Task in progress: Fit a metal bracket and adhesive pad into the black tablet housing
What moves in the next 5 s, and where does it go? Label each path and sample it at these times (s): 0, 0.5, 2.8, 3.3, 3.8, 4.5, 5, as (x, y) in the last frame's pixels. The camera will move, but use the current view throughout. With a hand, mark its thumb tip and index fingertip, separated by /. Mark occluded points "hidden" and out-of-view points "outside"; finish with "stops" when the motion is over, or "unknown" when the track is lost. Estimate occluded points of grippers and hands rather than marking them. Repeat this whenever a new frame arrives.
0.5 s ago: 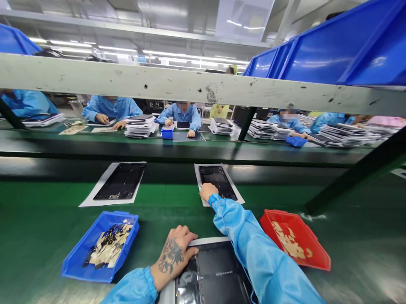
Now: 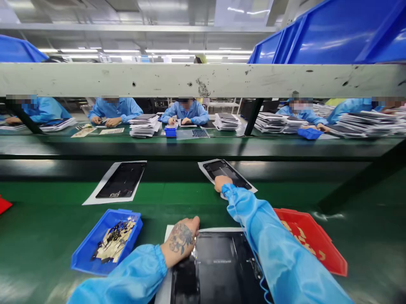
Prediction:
black tablet housing on white sheet: (213, 269) (179, 185) (147, 176) stops
black tablet housing on white sheet: (228, 174) (232, 172) outside stops
black tweezers: hidden hidden hidden hidden (255, 301) (318, 277) (330, 275)
small black and gold adhesive-backed part: hidden hidden hidden hidden (194, 261) (291, 265) (306, 265)
small beige backing liner: hidden hidden hidden hidden (196, 262) (294, 267) (309, 267)
left hand: (193, 229)/(197, 231) (173, 161)/(172, 164) (128, 225)/(131, 224) (121, 213)/(121, 219) (192, 251)/(190, 261) (300, 262)/(289, 261) (308, 257)/(300, 260)
right hand: (212, 182)/(215, 179) (238, 182)/(240, 179) unknown

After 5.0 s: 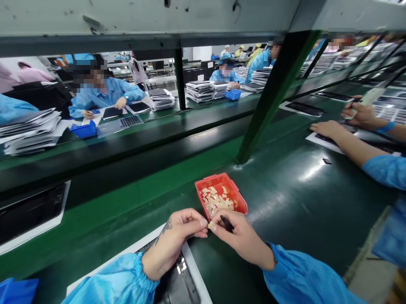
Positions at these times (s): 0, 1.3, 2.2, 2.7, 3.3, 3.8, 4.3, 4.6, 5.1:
black tweezers: (226, 224) (237, 211) (235, 212) (234, 213) (234, 214) (233, 214) (233, 216) (233, 217) (235, 213)
small black and gold adhesive-backed part: (209, 226) (214, 207) (216, 207) (215, 206) (214, 207) (214, 208) (211, 210) (211, 211) (194, 205)
small beige backing liner: (211, 226) (217, 209) (219, 207) (219, 206) (218, 207) (218, 208) (217, 214) (218, 214) (225, 205)
left hand: (208, 220)/(205, 224) (213, 205)/(214, 211) (216, 203)/(218, 212) (215, 204)/(216, 215) (213, 202)/(214, 215) (213, 204)/(214, 216) (209, 204)/(210, 215) (208, 205)/(209, 215) (192, 202)/(195, 205)
right hand: (211, 224)/(215, 232) (219, 209)/(222, 216) (217, 209)/(216, 216) (217, 210)/(214, 218) (217, 210)/(216, 215) (219, 212)/(219, 219) (220, 213)/(219, 221) (219, 214)/(221, 222) (226, 206)/(227, 216)

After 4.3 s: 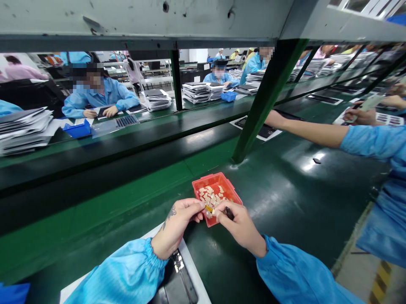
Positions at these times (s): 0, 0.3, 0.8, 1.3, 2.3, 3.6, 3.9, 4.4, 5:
black tweezers: (229, 214) (229, 214) (231, 211) (224, 210) outside (135, 236) (110, 241) (105, 243) (110, 246)
small black and gold adhesive-backed part: (208, 209) (208, 209) (191, 204) (147, 245) (75, 270) (65, 288) (90, 278) (78, 283) (91, 278)
small beige backing liner: (214, 212) (214, 213) (222, 203) hidden hidden hidden hidden hidden hidden
left hand: (206, 203)/(206, 213) (205, 204)/(206, 213) (189, 201)/(192, 204) (141, 236)/(150, 228) (55, 270)/(82, 238) (65, 294)/(83, 267) (85, 288)/(95, 272) (70, 302)/(82, 280) (77, 303)/(91, 286)
right hand: (216, 211)/(216, 219) (216, 213)/(217, 220) (222, 204)/(223, 214) (217, 203)/(210, 200) outside (113, 244)/(120, 233) (102, 236)/(116, 233) (96, 242)/(108, 238) (98, 252)/(108, 247)

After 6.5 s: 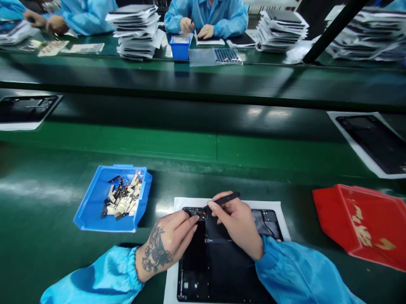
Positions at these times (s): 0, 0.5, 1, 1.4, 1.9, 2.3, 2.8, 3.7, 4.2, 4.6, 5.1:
black tweezers: (221, 201) (221, 201) (221, 203) (226, 198) (228, 197) (228, 199) (226, 200) (226, 204) (226, 204) (227, 201) (222, 218)
left hand: (193, 227)/(200, 217) (195, 225)/(197, 211) (197, 223)/(200, 212) (196, 223)/(200, 211) (196, 224)/(200, 212) (196, 224)/(199, 211) (196, 224)/(198, 211) (196, 225)/(199, 211) (199, 228)/(205, 210) (200, 229)/(206, 210) (198, 230)/(203, 217)
right hand: (210, 202)/(212, 202) (210, 203)/(212, 202) (210, 203)/(213, 207) (217, 198)/(219, 202) (218, 197)/(221, 197) (217, 200)/(221, 201) (217, 200)/(220, 200) (216, 202)/(217, 204) (216, 202)/(218, 204) (217, 201)/(217, 198) (208, 217)/(208, 218)

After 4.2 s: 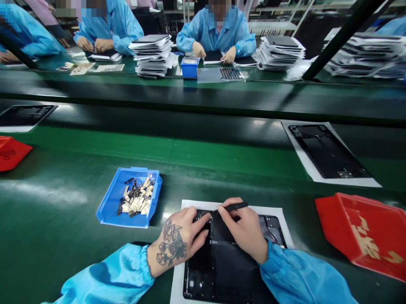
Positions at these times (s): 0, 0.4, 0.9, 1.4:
black tweezers: (230, 208) (231, 204) (226, 220) (225, 228)
right hand: (221, 206)/(222, 207) (222, 204)/(222, 202) (214, 219)/(213, 219) (212, 223)/(209, 223)

